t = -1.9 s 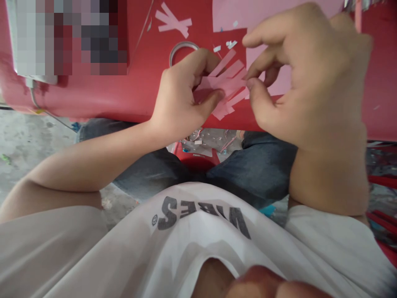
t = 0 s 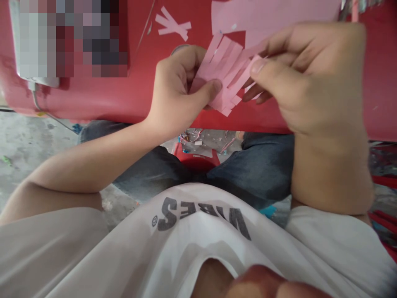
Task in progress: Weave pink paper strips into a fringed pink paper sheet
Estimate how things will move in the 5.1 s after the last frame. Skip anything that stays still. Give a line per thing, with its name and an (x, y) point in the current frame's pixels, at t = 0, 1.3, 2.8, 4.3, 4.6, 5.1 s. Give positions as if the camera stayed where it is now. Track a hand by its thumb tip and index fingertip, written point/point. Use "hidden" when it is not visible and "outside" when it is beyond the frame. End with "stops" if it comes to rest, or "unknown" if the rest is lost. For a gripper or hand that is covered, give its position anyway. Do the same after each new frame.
fringed pink woven paper: (225, 74) (224, 88) (227, 93) (217, 90) (222, 84) (221, 78)
left hand: (220, 88)/(218, 76) (223, 75)/(223, 88) (235, 94)/(226, 92) (233, 98)/(227, 93) (234, 91)/(221, 96) (230, 99)/(222, 79)
right hand: (253, 68)/(249, 57) (253, 72)/(268, 33) (258, 71)/(249, 79) (251, 86)/(241, 83) (253, 85)/(247, 86) (246, 96)/(243, 86)

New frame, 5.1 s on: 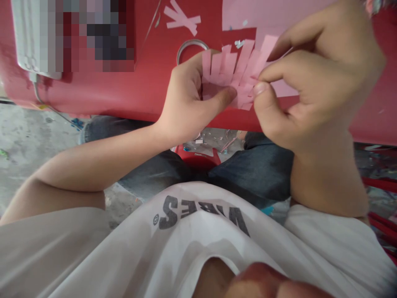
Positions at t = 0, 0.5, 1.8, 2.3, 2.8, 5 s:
fringed pink woven paper: (234, 76) (237, 75) (266, 51) (272, 53) (247, 72) (247, 75)
left hand: (243, 98)/(235, 77) (236, 96)/(234, 83) (241, 58)/(223, 71) (245, 50)/(224, 77) (256, 76)/(223, 90) (214, 39)/(230, 76)
right hand: (259, 95)/(256, 85) (262, 91)/(258, 79) (272, 67)/(306, 12) (281, 70)/(293, 42) (275, 79)/(279, 52) (255, 85)/(261, 66)

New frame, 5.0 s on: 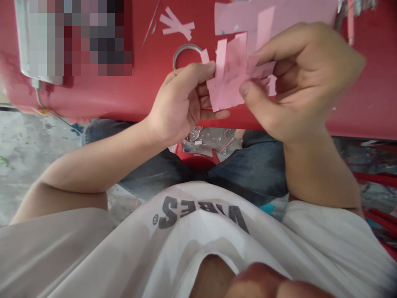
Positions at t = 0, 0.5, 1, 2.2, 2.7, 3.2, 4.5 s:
fringed pink woven paper: (237, 74) (239, 73) (236, 70) (238, 72) (232, 86) hidden (214, 99)
left hand: (204, 43)/(222, 77) (216, 63)/(225, 77) (228, 86)/(230, 77) (236, 92)/(237, 81) (229, 101)/(221, 105) unknown
right hand: (245, 84)/(249, 66) (228, 109)/(239, 62) (225, 112)/(237, 63) (238, 94)/(256, 38) (216, 123)/(213, 75) unknown

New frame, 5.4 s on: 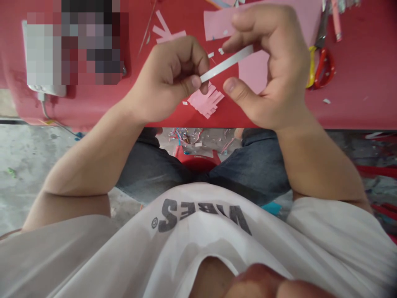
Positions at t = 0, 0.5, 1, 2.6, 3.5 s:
thin white tape roll: (226, 64) (230, 69) (230, 82) (226, 73) (241, 55)
left hand: (210, 86)/(210, 79) (200, 73)/(203, 71) (225, 88)/(236, 75) (225, 91)/(215, 86) (214, 76)/(218, 69)
right hand: (228, 87)/(228, 30) (249, 76)/(231, 77) (229, 91)/(227, 96) (222, 86)/(224, 56) (225, 77)/(233, 94)

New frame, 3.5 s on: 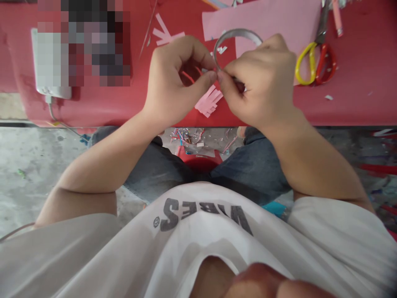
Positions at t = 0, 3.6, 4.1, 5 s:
thin white tape roll: (238, 53) (253, 61) stops
small piece of tape: hidden (229, 126) (248, 73) (251, 76)
left hand: (212, 74)/(216, 67) (133, 28)/(229, 37) (135, 34)/(249, 48) (144, 43)/(265, 63)
right hand: (223, 75)/(232, 92) (230, 136)/(241, 125) (243, 76)/(242, 66) (248, 78)/(255, 83)

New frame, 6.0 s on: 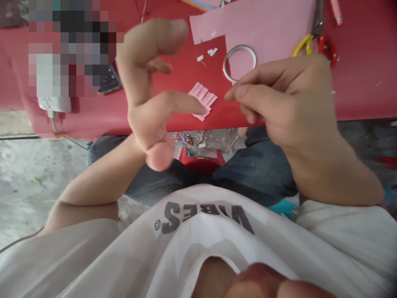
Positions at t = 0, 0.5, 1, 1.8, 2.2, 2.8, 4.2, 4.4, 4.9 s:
small piece of tape: (205, 110) (224, 78) (228, 97) (214, 112) (219, 92) (223, 99) (221, 89) (219, 81) (218, 85)
left hand: (89, 101)/(192, 105) (127, 62)/(227, 79) (152, 51)/(232, 81) (152, 55)/(222, 116) unknown
right hand: (234, 92)/(230, 105) (230, 92)/(222, 90) (235, 101)/(231, 103) (231, 100)/(229, 100) (227, 102)/(222, 101) (230, 105)/(230, 103) (229, 92)/(223, 89) (231, 83)/(223, 83) (224, 87)/(220, 85)

